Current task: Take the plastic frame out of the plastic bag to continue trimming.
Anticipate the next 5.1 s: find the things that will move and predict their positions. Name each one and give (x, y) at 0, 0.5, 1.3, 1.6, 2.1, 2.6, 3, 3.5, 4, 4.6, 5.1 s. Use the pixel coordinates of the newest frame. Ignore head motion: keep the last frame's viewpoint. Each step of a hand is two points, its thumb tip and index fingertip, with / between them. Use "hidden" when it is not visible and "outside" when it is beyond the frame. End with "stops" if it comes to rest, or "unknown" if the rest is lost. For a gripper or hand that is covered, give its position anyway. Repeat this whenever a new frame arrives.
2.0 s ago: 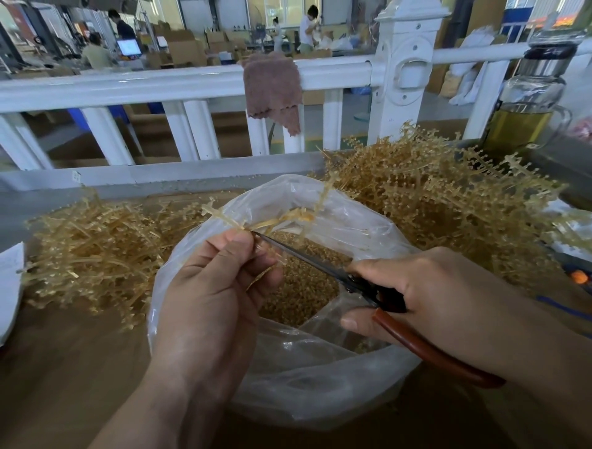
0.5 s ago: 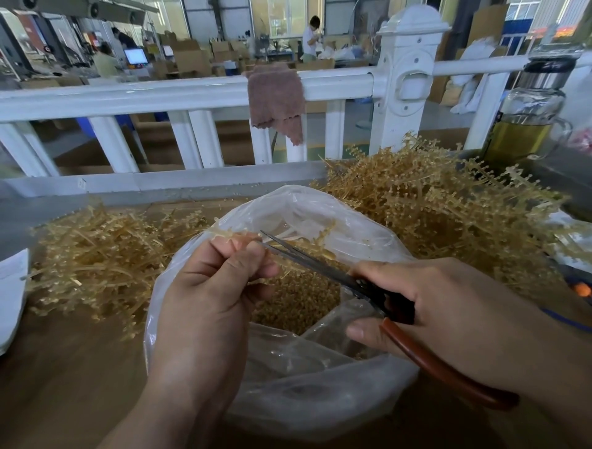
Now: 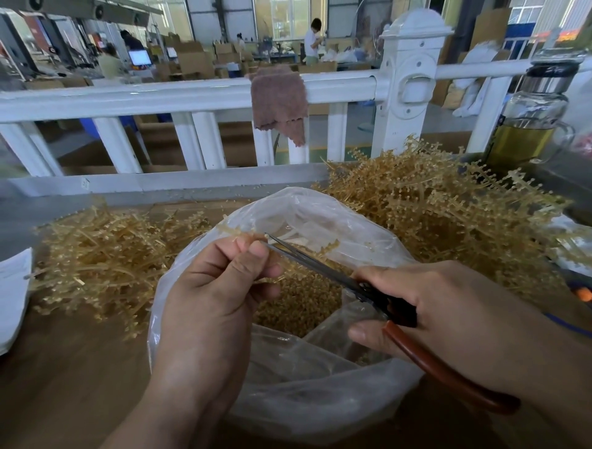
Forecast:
amber plastic sprue frame: (282, 252) (282, 255) (285, 260) (285, 257) (287, 258) (290, 260) (290, 263) (302, 268) (304, 268) (290, 276) (294, 280)
left hand: (266, 243)/(265, 262) (258, 244)/(264, 259) (258, 244)/(263, 256) (267, 241)/(263, 258) (258, 245)/(265, 260) (260, 246)/(267, 263) (264, 239)/(258, 258) (270, 251)/(269, 262) (270, 253)/(268, 264) (239, 244)/(242, 251) (241, 237)/(255, 249)
right hand: (350, 335)/(339, 268) (354, 338)/(338, 260) (359, 333)/(346, 270) (355, 329)/(345, 274) (345, 320)/(344, 287) (355, 326)/(344, 279) (354, 335)/(326, 260) (349, 320)/(340, 279) (356, 321)/(340, 274) (339, 323)/(343, 294) (345, 321)/(336, 283)

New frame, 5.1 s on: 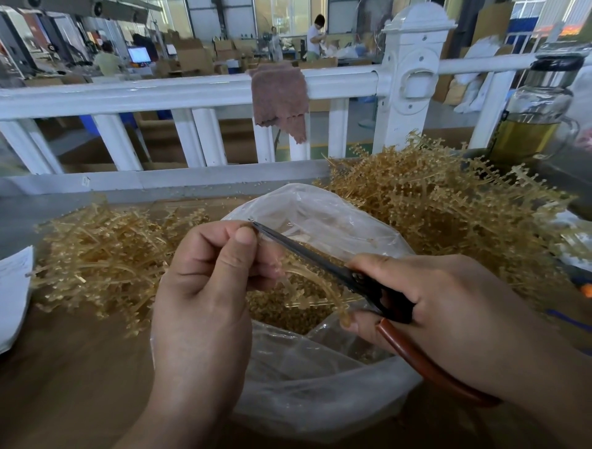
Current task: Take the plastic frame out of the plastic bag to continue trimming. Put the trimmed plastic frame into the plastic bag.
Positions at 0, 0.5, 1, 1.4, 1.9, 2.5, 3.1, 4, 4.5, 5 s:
red-handled scissors: (374, 292) (376, 293) (382, 293) (380, 296) (382, 267) (403, 247) (402, 244) (395, 245) (384, 256) (433, 221)
amber plastic sprue frame: (298, 276) (300, 278) (302, 279) (303, 280) (295, 272) (327, 303) (332, 310) (189, 186) hidden hidden
left hand: (244, 233)/(258, 245) (246, 235)/(262, 242) (249, 236)/(265, 241) (252, 237)/(269, 251) (235, 232)/(251, 242) (320, 291)/(314, 264) (335, 317)/(326, 306) (177, 207)/(190, 188) (102, 217)/(125, 225) (251, 248)/(262, 239)
right hand: (350, 318)/(340, 279) (349, 316)/(338, 277) (358, 318)/(344, 285) (356, 317)/(342, 286) (363, 270)/(335, 267) (345, 283)/(358, 219) (343, 255)/(349, 219) (365, 264)/(357, 210) (360, 281)/(343, 232) (384, 222)/(391, 203)

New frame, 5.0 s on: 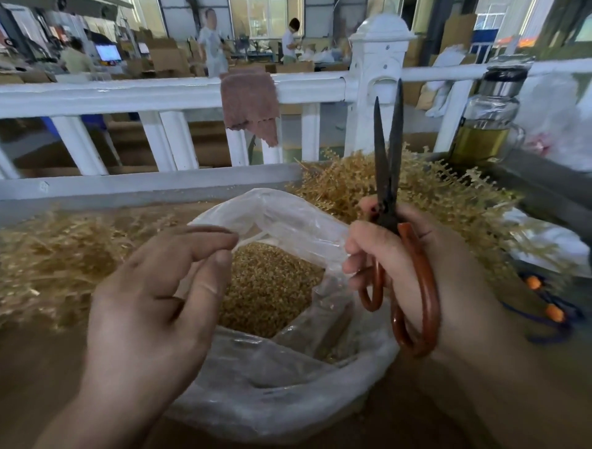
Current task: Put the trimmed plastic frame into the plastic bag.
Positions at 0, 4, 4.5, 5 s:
red-handled scissors: (388, 224) (420, 212) (441, 208) (459, 205)
amber plastic sprue frame: hidden (396, 76) (410, 46) hidden
left hand: (214, 255)/(227, 245) (401, 54)/(416, 62) outside (390, 102)/(339, 126)
right hand: (344, 226)/(351, 207) (403, 194)/(407, 175) unknown

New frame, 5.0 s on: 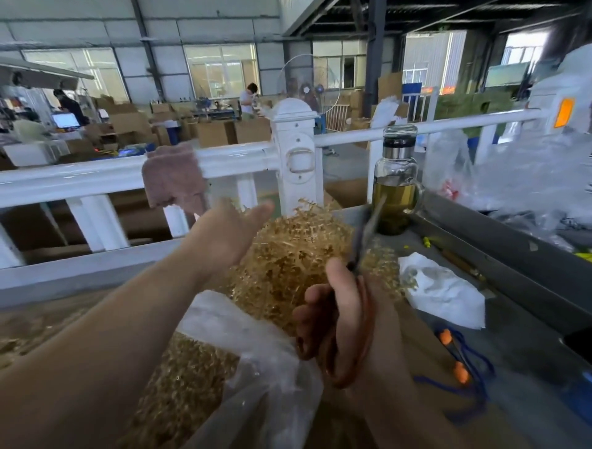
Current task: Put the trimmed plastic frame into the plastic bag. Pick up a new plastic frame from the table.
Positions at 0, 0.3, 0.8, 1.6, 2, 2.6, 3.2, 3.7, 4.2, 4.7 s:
red-handled scissors: (352, 278) (234, 358) (263, 423) (257, 447) stops
amber plastic sprue frame: hidden hidden hidden (315, 244) (319, 178) (237, 271) (149, 369) (186, 378) (165, 384) (177, 368)
left hand: (277, 189)/(246, 206) (100, 249)/(142, 273) (180, 360)/(178, 331) (238, 376)/(241, 378) (304, 306)/(288, 248) (168, 267)/(226, 281) (102, 410)/(116, 395) (121, 431)/(119, 369) (122, 439)/outside outside/(170, 446)
right hand: (324, 252)/(313, 280) (182, 404)/(225, 319) (248, 433)/(239, 398) (318, 263)/(340, 242) (333, 152)/(344, 179) (239, 223)/(218, 249) (152, 350)/(137, 350) (184, 338)/(169, 329) (172, 352)/(156, 343) (157, 365)/(160, 349)

